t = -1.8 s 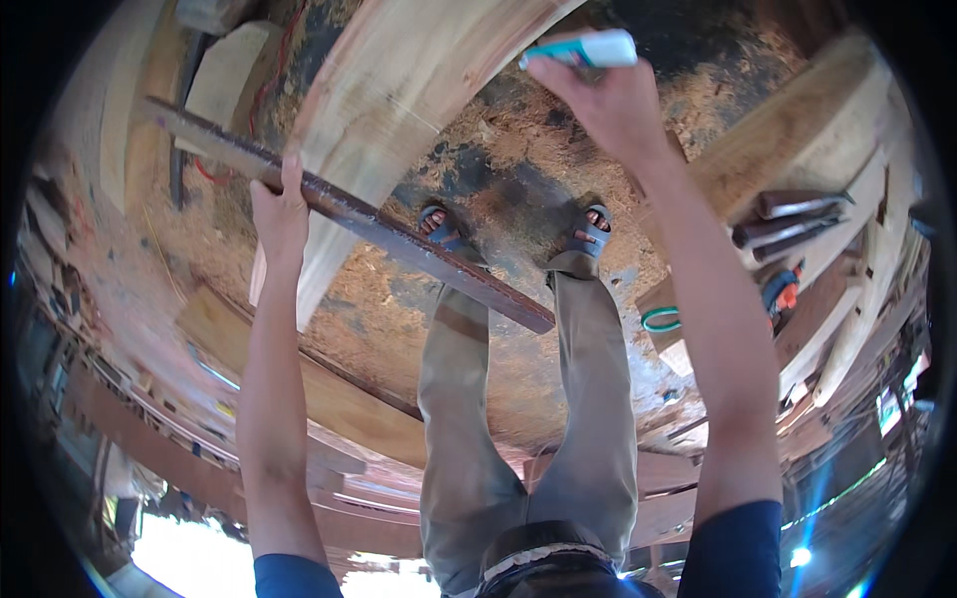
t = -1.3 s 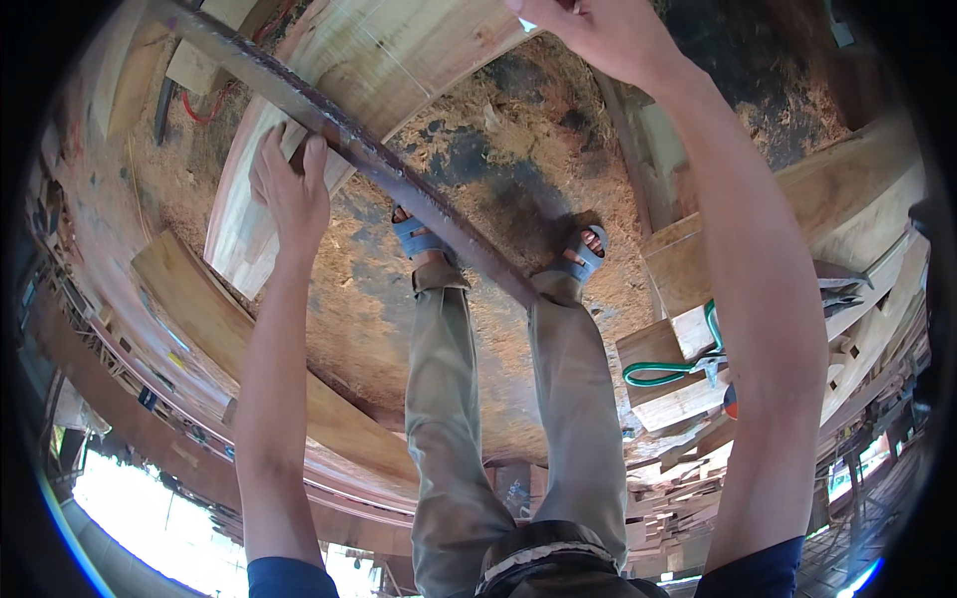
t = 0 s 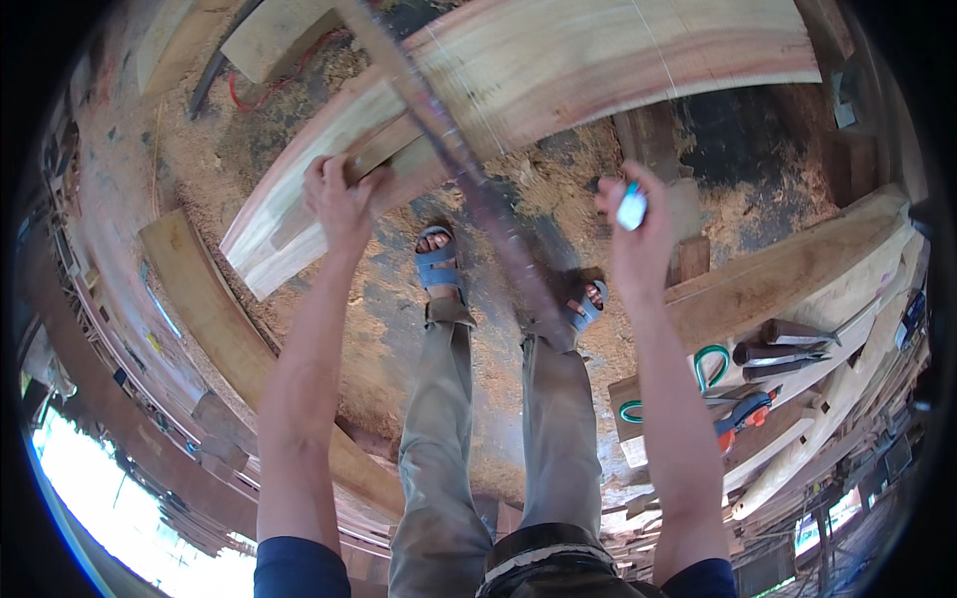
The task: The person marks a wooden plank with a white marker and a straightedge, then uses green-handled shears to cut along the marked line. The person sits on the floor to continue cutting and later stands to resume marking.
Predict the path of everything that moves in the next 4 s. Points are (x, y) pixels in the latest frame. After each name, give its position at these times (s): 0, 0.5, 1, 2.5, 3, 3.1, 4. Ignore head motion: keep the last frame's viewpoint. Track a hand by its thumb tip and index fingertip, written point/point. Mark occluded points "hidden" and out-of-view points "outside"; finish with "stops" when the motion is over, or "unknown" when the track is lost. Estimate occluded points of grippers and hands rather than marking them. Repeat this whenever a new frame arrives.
wooden T-square straightedge: (431, 117) (502, 38) (496, 34) (525, 36) (525, 28) (525, 23) (562, 47)
blue and white marker pen: (631, 206) (606, 179) (600, 183) (617, 165) (623, 171) (626, 170) (658, 183)
left hand: (381, 170)/(345, 155) (421, 89)/(388, 71) (385, 124)/(360, 96) (397, 110)/(376, 84) (404, 119)/(383, 92) (407, 119)/(386, 90) (422, 131)/(406, 94)
right hand: (611, 182)/(625, 167) (569, 164)/(585, 160) (566, 167)/(584, 156) (585, 151)/(612, 131) (591, 156)/(613, 137) (592, 155)/(611, 136) (622, 178)/(642, 156)

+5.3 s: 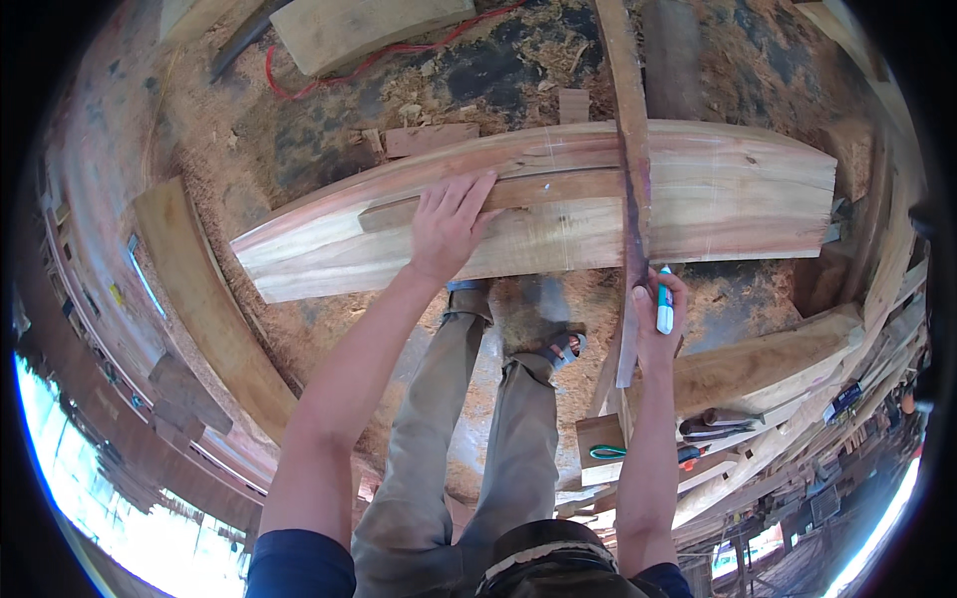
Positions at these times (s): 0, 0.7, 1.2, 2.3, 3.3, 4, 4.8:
wooden T-square straightedge: (636, 182) (638, 175) (640, 178) (657, 210) (638, 170) (632, 178) (659, 185)
blue and white marker pen: (664, 305) (668, 304) (648, 298) (645, 290) (669, 301) (666, 304) (677, 310)
left hand: (493, 214)/(491, 175) (495, 215)/(492, 174) (476, 200)/(470, 161) (469, 191)/(455, 157) (555, 203)/(557, 165) (548, 206)/(557, 166) (621, 124)/(579, 87)
right hand: (639, 291)/(659, 277) (642, 291)/(661, 275) (629, 283)/(648, 271) (626, 275)/(647, 266) (641, 285)/(661, 273) (637, 287)/(657, 274) (664, 288)/(676, 277)

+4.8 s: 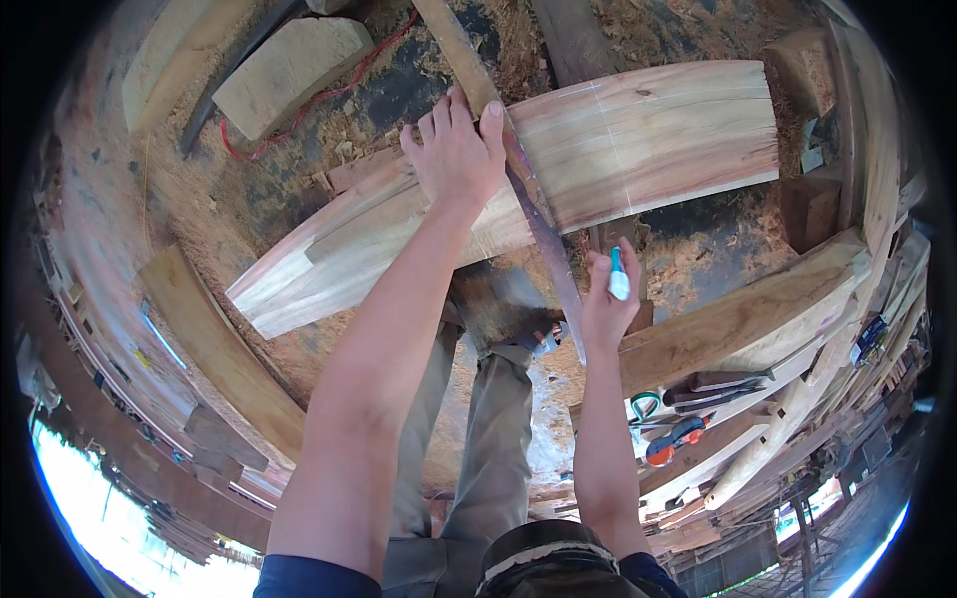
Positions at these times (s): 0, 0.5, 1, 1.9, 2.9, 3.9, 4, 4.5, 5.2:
wooden T-square straightedge: (513, 152) (487, 109) (499, 126) (457, 220) (792, 366) stops
blue and white marker pen: (618, 274) (542, 149) (552, 171) (481, 360) (701, 482) (675, 504) (680, 507) (650, 500) (713, 428)
left hand: (492, 107)/(453, 87) (490, 115)/(469, 132) (490, 119)/(471, 136) (370, 241)/(354, 197) (764, 359)/(764, 327) (662, 490)/(648, 494) (666, 484)/(651, 489) (660, 477)/(637, 481) (626, 427)/(647, 409)
right hand: (594, 254)/(613, 240) (521, 145)/(533, 146) (535, 168)/(545, 170) (459, 374)/(482, 335) (698, 468)/(709, 464) (678, 508)/(675, 493) (674, 507)/(672, 493) (647, 495)/(645, 488) (707, 429)/(707, 423)

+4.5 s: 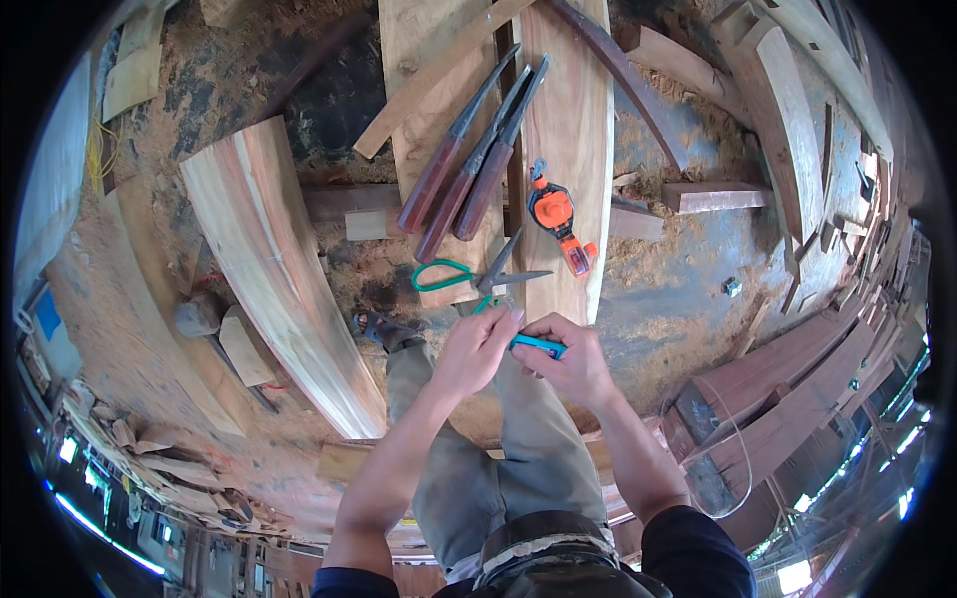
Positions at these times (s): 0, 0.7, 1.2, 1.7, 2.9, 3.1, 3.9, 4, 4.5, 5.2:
blue and white marker pen: (538, 345) (609, 152) (570, 140) stops
green-handled shears: (484, 281) (484, 281) (441, 314) (334, 388) (272, 340) (266, 350) (262, 347) (262, 347) (260, 342) (241, 326)
left hand: (517, 313)/(504, 339) (489, 289)/(478, 260) (483, 325)/(479, 312) (347, 413)/(341, 408) (285, 339)/(296, 354) (276, 350)/(286, 373) (272, 347)/(276, 374) (273, 348)/(276, 374) (269, 357)/(276, 368) (253, 335)/(265, 351)
right hand: (520, 345)/(525, 336) (616, 159)/(619, 150) (559, 270)/(579, 234) (400, 392)/(413, 369) (261, 350)/(275, 335) (256, 362)/(272, 350) (248, 360)/(269, 350) (248, 360)/(270, 350) (255, 347)/(271, 340) (231, 309)/(251, 313)

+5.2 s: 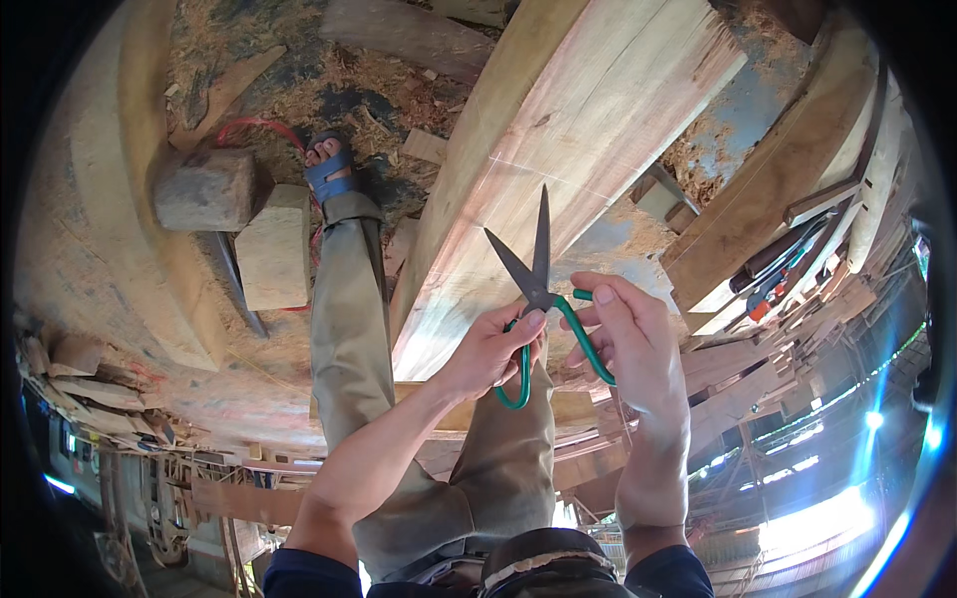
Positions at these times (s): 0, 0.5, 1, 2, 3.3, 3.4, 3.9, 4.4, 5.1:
right hand: (601, 287)/(577, 283) (602, 283)/(577, 280) (602, 266)/(577, 269) (602, 299)/(579, 294) (599, 280)/(574, 283) (602, 274)/(577, 278) (602, 268)/(580, 275) (600, 264)/(577, 272) (611, 270)/(585, 277)

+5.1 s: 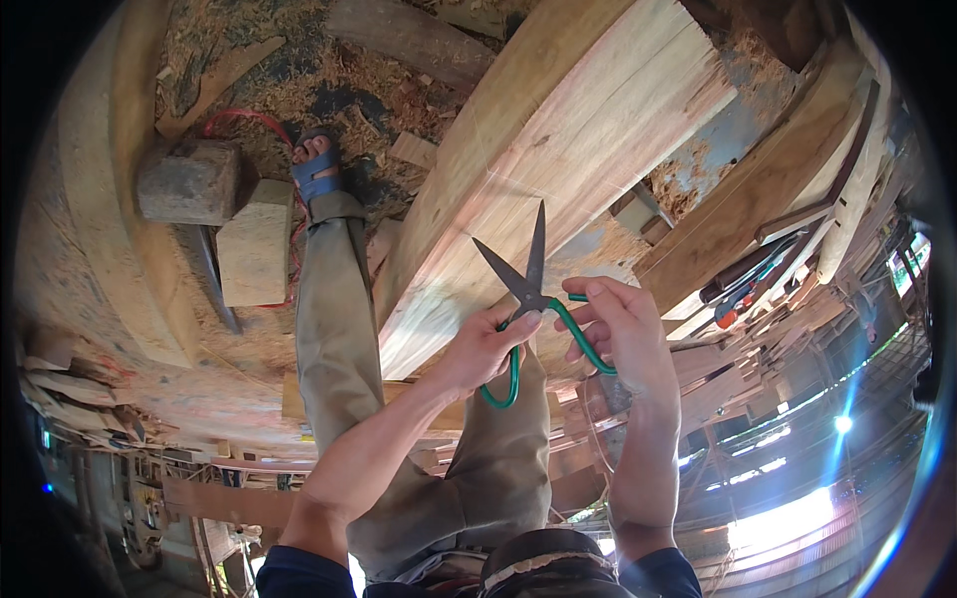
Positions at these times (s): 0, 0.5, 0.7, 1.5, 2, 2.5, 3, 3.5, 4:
green-handled shears: (532, 300) (513, 321) (487, 334) (445, 342) (446, 344) (447, 347) (447, 344) (448, 342) (437, 339)
left hand: (537, 313)/(529, 344) (502, 328)/(501, 345) (478, 321)/(479, 341) (468, 317)/(448, 346) (469, 319)/(454, 346) (474, 321)/(456, 327) (473, 319)/(452, 328) (471, 309)/(450, 328) (471, 354)/(435, 292)
right hand: (595, 282)/(568, 287) (574, 321)/(542, 320) (531, 347)/(506, 340) (462, 368)/(450, 353) (466, 369)/(454, 355) (468, 374)/(456, 358) (469, 373)/(456, 357) (470, 375)/(455, 362) (468, 367)/(453, 354)

